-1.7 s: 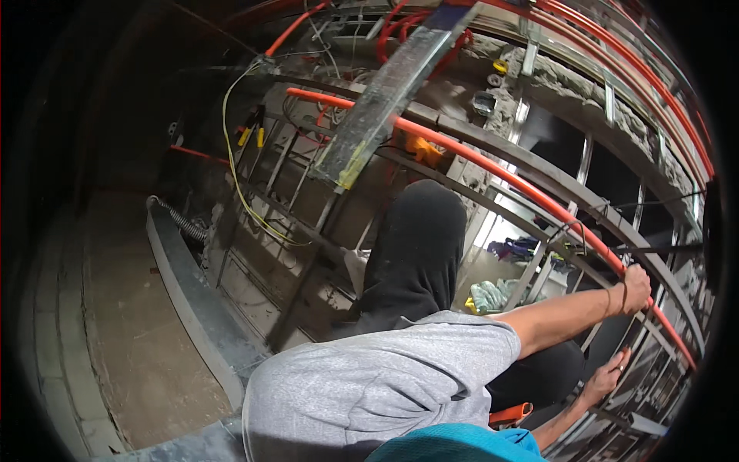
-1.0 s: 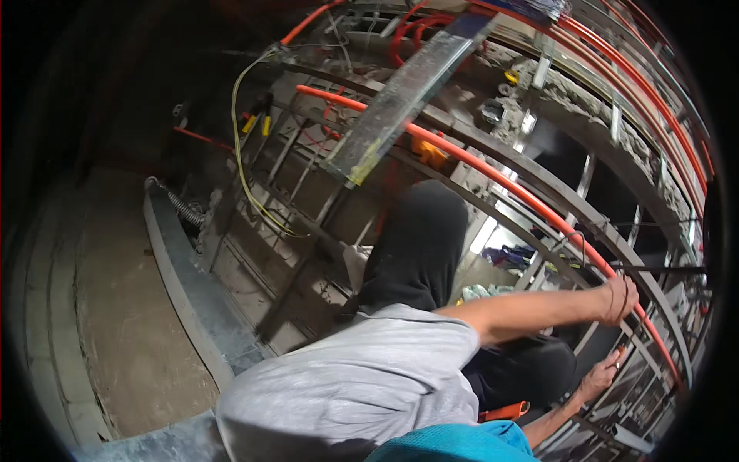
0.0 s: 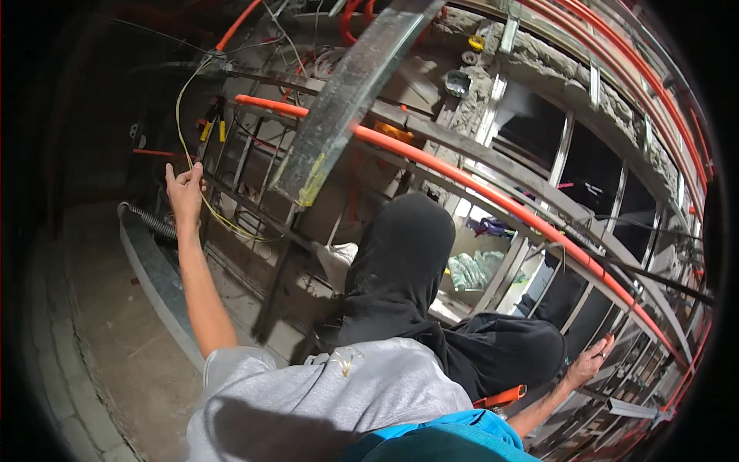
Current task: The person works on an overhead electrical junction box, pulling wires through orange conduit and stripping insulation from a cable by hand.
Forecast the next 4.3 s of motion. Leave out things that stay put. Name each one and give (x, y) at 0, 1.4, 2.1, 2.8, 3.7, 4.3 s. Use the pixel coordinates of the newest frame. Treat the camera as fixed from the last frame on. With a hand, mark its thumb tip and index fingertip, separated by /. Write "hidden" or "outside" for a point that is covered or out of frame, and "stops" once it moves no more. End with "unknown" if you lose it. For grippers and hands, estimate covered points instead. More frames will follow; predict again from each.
left hand: (201, 164)/(171, 166) (591, 318)/(618, 307) (615, 309)/(606, 295) stops

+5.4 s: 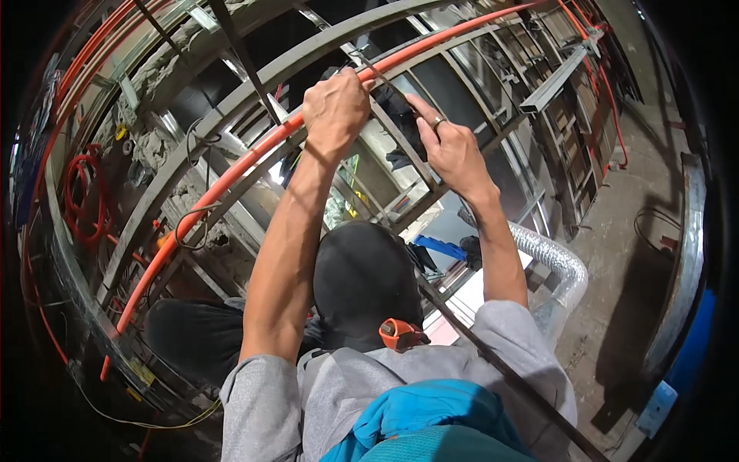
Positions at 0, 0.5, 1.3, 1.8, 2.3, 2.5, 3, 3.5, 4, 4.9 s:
small saw with orange handle: (413, 107) (397, 102) (393, 99) (391, 107) (385, 102) (390, 106) (385, 102) (401, 126) (419, 144) (387, 119)
left hand: (372, 84)/(348, 90) (366, 83)/(345, 89) (367, 84)/(345, 89) (366, 85)/(345, 88) (364, 85)/(346, 86) (361, 81)/(342, 82) (364, 83)/(347, 84) (364, 82)/(347, 76) (368, 82)/(361, 67) (366, 83)/(354, 73)
right hand: (416, 119)/(408, 92) (409, 120)/(403, 93) (397, 117)/(393, 91) (394, 120)/(394, 95) (387, 114)/(388, 90) (392, 119)/(391, 98) (387, 110)/(384, 89) (404, 141)/(405, 118) (420, 150)/(421, 134) (384, 119)/(372, 108)

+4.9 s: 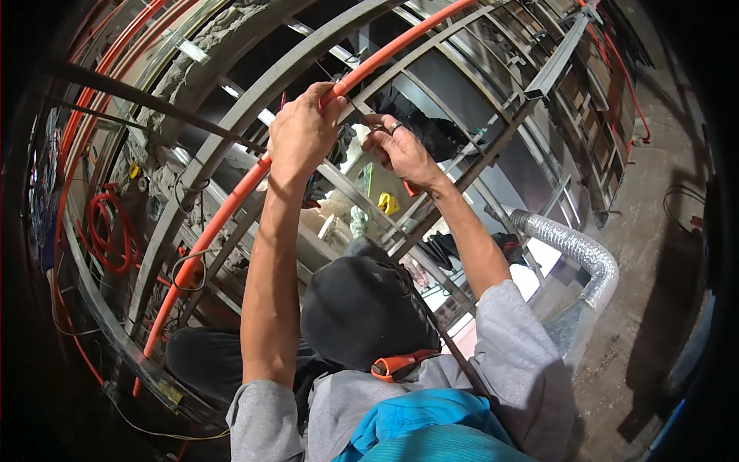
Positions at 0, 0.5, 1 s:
small saw with orange handle: (379, 134) (365, 119) (356, 106)
right hand: (375, 135)/(362, 124) (366, 126)/(355, 116) (355, 110)/(350, 109)

